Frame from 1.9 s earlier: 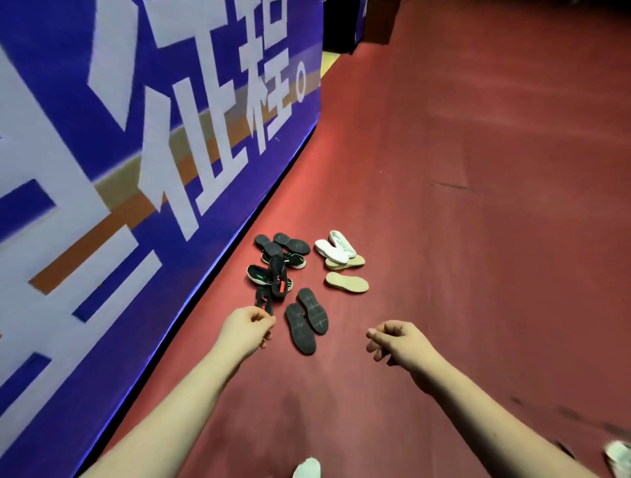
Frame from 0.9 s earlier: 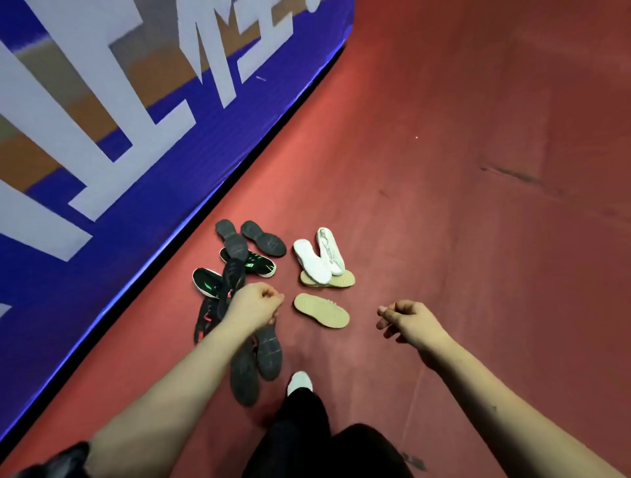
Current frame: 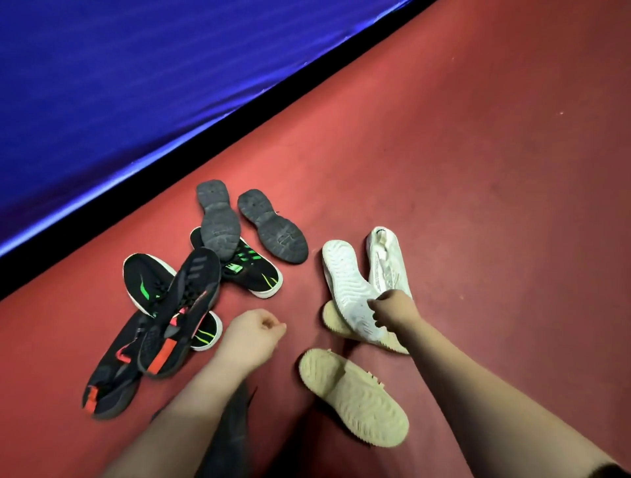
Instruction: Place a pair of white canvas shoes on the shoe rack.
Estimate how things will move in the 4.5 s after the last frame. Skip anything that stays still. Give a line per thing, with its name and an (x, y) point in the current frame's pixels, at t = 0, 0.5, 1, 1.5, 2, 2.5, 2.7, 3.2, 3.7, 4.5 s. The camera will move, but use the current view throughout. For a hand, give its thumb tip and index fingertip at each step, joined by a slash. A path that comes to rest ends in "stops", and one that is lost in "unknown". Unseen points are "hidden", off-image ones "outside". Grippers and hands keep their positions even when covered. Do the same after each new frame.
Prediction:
white canvas shoe: (351, 290) (351, 290) (347, 281) (347, 249) (318, 282) (277, 253) (272, 255) (283, 255) (300, 276) (263, 273)
white canvas shoe: (387, 268) (387, 268) (387, 268) (387, 268) (387, 268) (387, 268) (387, 268) (387, 268) (387, 268) (362, 272)
left hand: (285, 324)/(280, 336) (293, 300)/(288, 303) (293, 294)/(284, 288) (274, 287)/(264, 292) (261, 264)/(258, 242) (252, 260)/(255, 271) (250, 260)/(254, 268) (260, 260)/(261, 270) (280, 267)/(278, 278) (239, 261)/(239, 271)
right hand: (369, 304)/(373, 313) (355, 275)/(368, 279) (338, 322)/(370, 291) (367, 244)/(349, 256) (344, 272)/(331, 276) (333, 249)/(328, 266) (291, 263)/(302, 270) (307, 270)/(313, 277) (392, 287)/(400, 293) (382, 316)/(381, 294)

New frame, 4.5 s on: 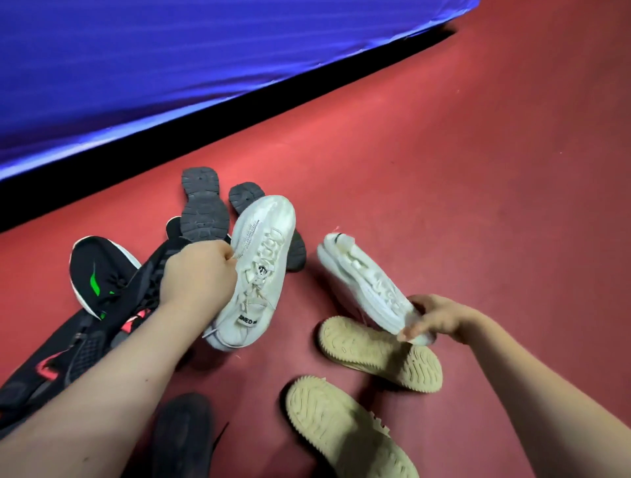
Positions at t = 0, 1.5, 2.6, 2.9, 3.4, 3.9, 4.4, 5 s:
white canvas shoe: (254, 273) (275, 345) (275, 345) (273, 350) (277, 352) (215, 476) hidden hidden
white canvas shoe: (373, 288) (367, 382) (359, 378) (364, 378) (353, 369) hidden hidden hidden
left hand: (225, 253)/(223, 266) (314, 368)/(316, 376) (310, 356)/(303, 351) (256, 329)/(244, 328) (243, 355)/(245, 360) outside unknown
right hand: (398, 344)/(393, 317) (362, 369)/(383, 366) (347, 353)/(362, 355) (366, 364)/(367, 369) (353, 367)/(355, 376) outside unknown

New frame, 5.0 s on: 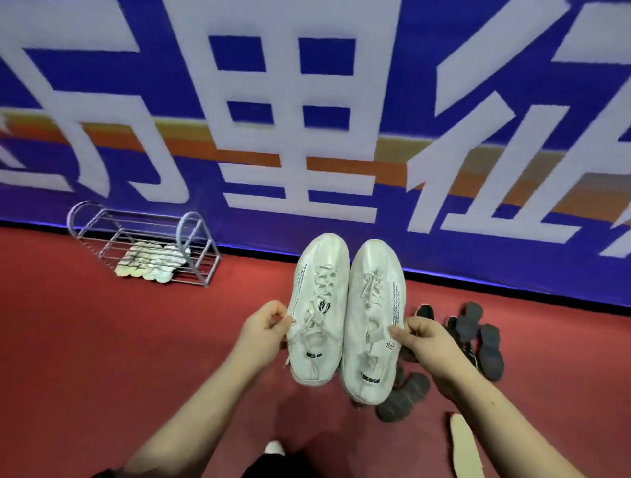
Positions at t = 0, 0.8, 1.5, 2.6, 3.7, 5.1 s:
white canvas shoe: (318, 309) (35, 273) (24, 235) (159, 277) (171, 270) (177, 269)
white canvas shoe: (374, 320) (99, 267) (54, 237) (177, 282) (178, 271) (185, 271)
left hand: (290, 319)/(288, 327) (19, 292)/(12, 293) (16, 246)/(8, 246) (153, 279)/(150, 280) (165, 279)/(161, 281) (167, 282)/(167, 282)
right hand: (387, 330)/(410, 343) (105, 264)/(110, 260) (63, 242)/(64, 240) (180, 286)/(179, 290) (167, 285)/(179, 286) (180, 286)/(177, 292)

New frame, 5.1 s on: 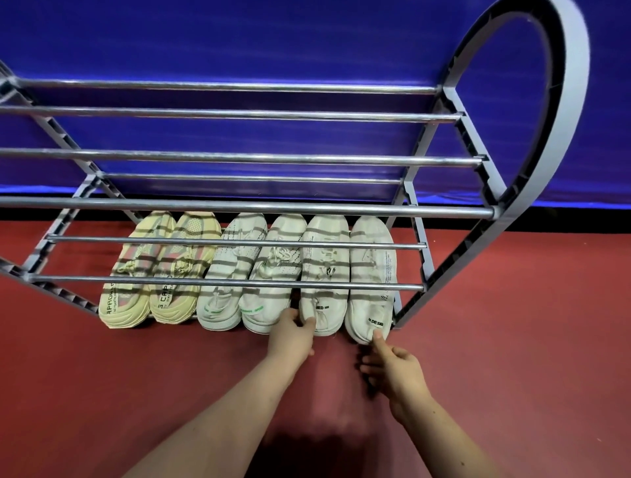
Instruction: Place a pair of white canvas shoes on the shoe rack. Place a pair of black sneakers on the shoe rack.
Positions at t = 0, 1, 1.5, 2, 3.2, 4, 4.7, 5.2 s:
white canvas shoe: (324, 274) (385, 224) (385, 224) (385, 224) hidden hidden hidden hidden
white canvas shoe: (372, 279) (356, 281) stops

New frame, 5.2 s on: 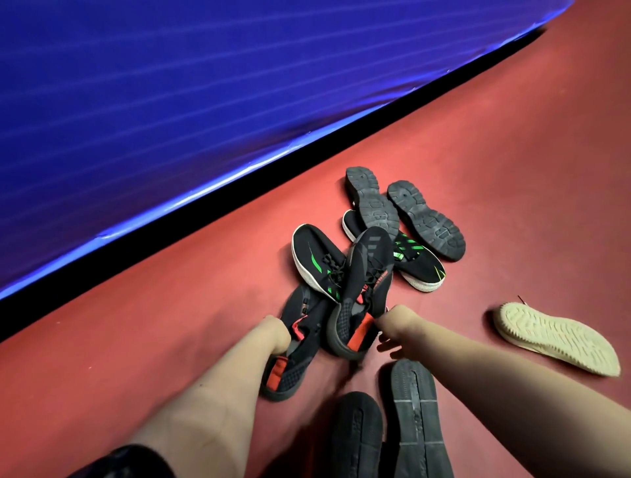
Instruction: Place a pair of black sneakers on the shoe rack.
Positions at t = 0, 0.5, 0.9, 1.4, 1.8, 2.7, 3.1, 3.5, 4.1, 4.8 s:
black sneaker with orange heel tab: (295, 342) (308, 349) (316, 330) (267, 303) (268, 221) (280, 240) (255, 341) hidden hidden hidden
black sneaker with orange heel tab: (360, 293) (358, 287) (364, 279) (372, 261) (361, 252) (338, 240) (336, 333) hidden hidden hidden
left hand: (281, 341)/(283, 350) (306, 341)/(301, 351) (311, 313)/(303, 314) (265, 281)/(259, 283) (249, 252)/(247, 244) (268, 264)/(263, 257) (233, 370)/(226, 359) unknown
right hand: (380, 326)/(374, 334) (363, 327)/(361, 327) (374, 304)/(378, 308) (386, 272)/(395, 276) (376, 275)/(378, 270) (352, 282)/(373, 269) (363, 368)/(390, 372) unknown

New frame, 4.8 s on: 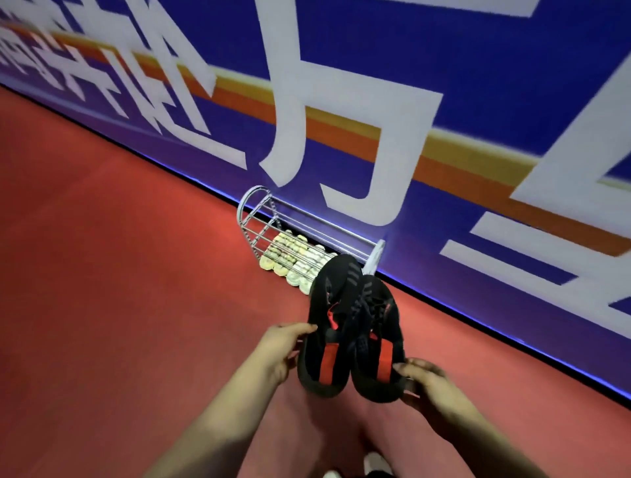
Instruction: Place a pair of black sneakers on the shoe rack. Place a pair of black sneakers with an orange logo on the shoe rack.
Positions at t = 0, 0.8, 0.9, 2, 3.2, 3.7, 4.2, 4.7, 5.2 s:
black sneaker with orange heel tab: (330, 325) (242, 223) (238, 226) (249, 251) (263, 234) (263, 232) (263, 232) (263, 232) hidden
black sneaker with orange heel tab: (378, 338) (270, 237) (265, 240) (271, 266) (278, 241) (279, 240) (279, 240) (279, 240) hidden
left hand: (318, 329)/(316, 329) (237, 239)/(238, 238) (232, 242)/(236, 242) (241, 262)/(246, 261) (250, 251)/(252, 252) (250, 251)/(247, 251) (251, 257)/(252, 260) (303, 234)/(300, 235) (420, 248)/(412, 250)
right hand: (394, 371)/(398, 371) (276, 260)/(275, 259) (264, 261)/(268, 266) (268, 293)/(269, 284) (270, 266)/(270, 258) (267, 265)/(272, 261) (269, 271)/(270, 271) (316, 269)/(316, 263) (430, 332)/(429, 324)

